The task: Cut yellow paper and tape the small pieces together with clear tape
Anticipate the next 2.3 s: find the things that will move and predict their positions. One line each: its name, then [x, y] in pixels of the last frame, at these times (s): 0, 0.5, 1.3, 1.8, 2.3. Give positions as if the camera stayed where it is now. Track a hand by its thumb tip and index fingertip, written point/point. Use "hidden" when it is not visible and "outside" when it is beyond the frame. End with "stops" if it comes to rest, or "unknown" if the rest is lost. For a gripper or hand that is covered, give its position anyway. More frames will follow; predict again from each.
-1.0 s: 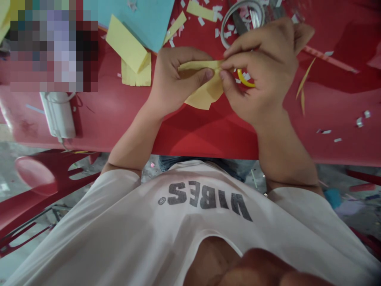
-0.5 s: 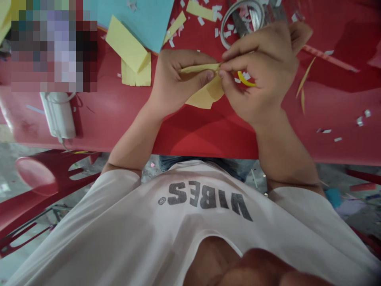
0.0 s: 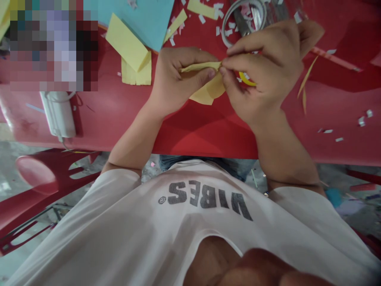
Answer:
yellow taped paper sheet: [207, 84] [206, 84] [240, 24] outside [215, 15]
left hand: [218, 74]/[228, 67] [217, 70]/[227, 67] [212, 58]/[209, 49] [219, 58]/[204, 71] [206, 60]/[199, 58]
right hand: [225, 69]/[222, 67] [225, 71]/[223, 67] [299, 11]/[294, 8] [307, 20]/[291, 15] [286, 25]/outside

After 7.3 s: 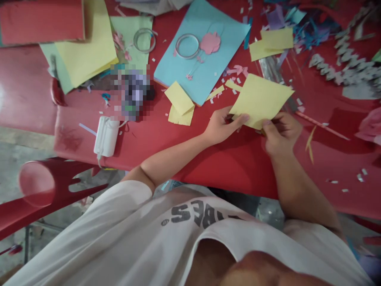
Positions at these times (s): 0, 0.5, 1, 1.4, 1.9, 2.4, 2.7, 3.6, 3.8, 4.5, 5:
yellow taped paper sheet: [261, 100] [277, 97] [265, 104] [265, 102] [266, 101] [284, 100] [276, 103] [262, 118] [259, 118] [252, 118] [245, 112]
left hand: [250, 116]/[242, 121] [232, 123]/[225, 118] [148, 119]/[123, 111] [148, 121]/[121, 108] [148, 120]/[118, 111] [254, 128]/[246, 115] [252, 117]/[241, 118] unknown
right hand: [262, 121]/[263, 120] [275, 116]/[270, 120] [266, 117]/[261, 122] [267, 118]/[260, 122] [268, 117]/[260, 119] [292, 123]/[273, 121] [291, 124]/[272, 123] [301, 120]/[280, 125] [293, 119]/[275, 127] [280, 120]/[275, 116] [284, 115]/[275, 112]

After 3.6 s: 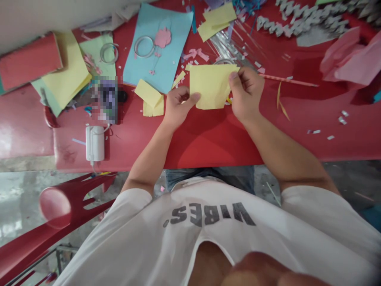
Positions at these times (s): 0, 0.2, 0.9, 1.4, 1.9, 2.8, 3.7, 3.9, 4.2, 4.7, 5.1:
yellow taped paper sheet: [211, 86] [209, 87] [204, 88] [196, 85] [203, 90] [209, 117] [207, 123] stops
right hand: [236, 74]/[233, 88] [231, 76]/[231, 92] [221, 80]/[224, 81] [225, 75]/[224, 78] [224, 78]/[223, 85] [212, 100]/[213, 107] [207, 108]/[212, 111] stops

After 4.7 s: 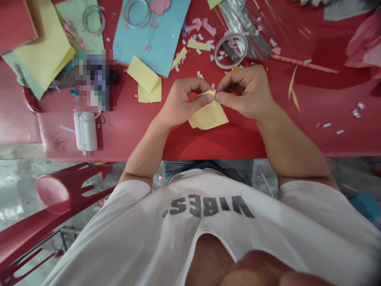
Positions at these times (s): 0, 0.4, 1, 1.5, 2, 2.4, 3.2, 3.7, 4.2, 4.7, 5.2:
yellow taped paper sheet: [208, 113] [207, 112] [208, 107] [201, 110] stops
smartphone: [97, 81] [97, 81] [97, 81] [94, 84] [80, 75] [62, 67] [70, 71] [64, 71] stops
left hand: [215, 96]/[209, 98] [216, 95]/[208, 99] [212, 87]/[206, 90] [114, 94]/[86, 86] [105, 94]/[86, 78] [56, 88]/[89, 82] [65, 88]/[83, 79] [68, 91]/[73, 82] [72, 93]/[71, 79] [73, 95]/[71, 78] [76, 90]/[73, 83]
right hand: [213, 97]/[218, 97] [212, 95]/[217, 97] [208, 97]/[214, 93] [207, 99]/[207, 87] [159, 110]/[160, 108] [71, 75]/[84, 67] [79, 91]/[81, 81] [83, 83]/[85, 91] [83, 86]/[95, 99] [89, 88]/[83, 92] [89, 87]/[77, 86]

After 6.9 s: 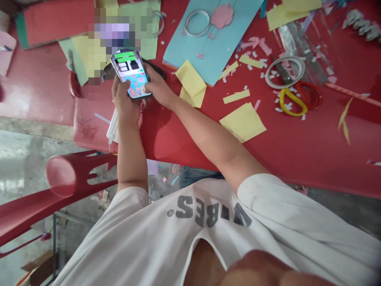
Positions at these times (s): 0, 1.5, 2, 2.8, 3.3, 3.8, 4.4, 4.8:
left hand: [129, 83]/[127, 67] [124, 81]/[128, 69] [130, 90]/[129, 71] [125, 78]/[124, 67] [134, 93]/[126, 66] [132, 88]/[127, 68] [130, 88]/[127, 76] [127, 87]/[124, 68]
right hand: [145, 83]/[127, 69] [141, 64]/[130, 75] unknown

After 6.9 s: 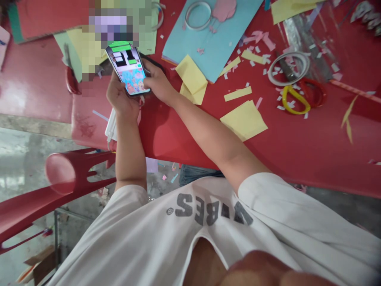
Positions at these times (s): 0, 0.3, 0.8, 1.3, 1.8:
left hand: [126, 83]/[121, 60] [125, 82]/[122, 66] [127, 83]/[124, 68] [127, 81]/[120, 62] [125, 81]/[121, 60]
right hand: [139, 79]/[124, 73] [136, 78]/[133, 82] [139, 79]/[126, 73] [138, 76]/[137, 87] [140, 78]/[134, 84]

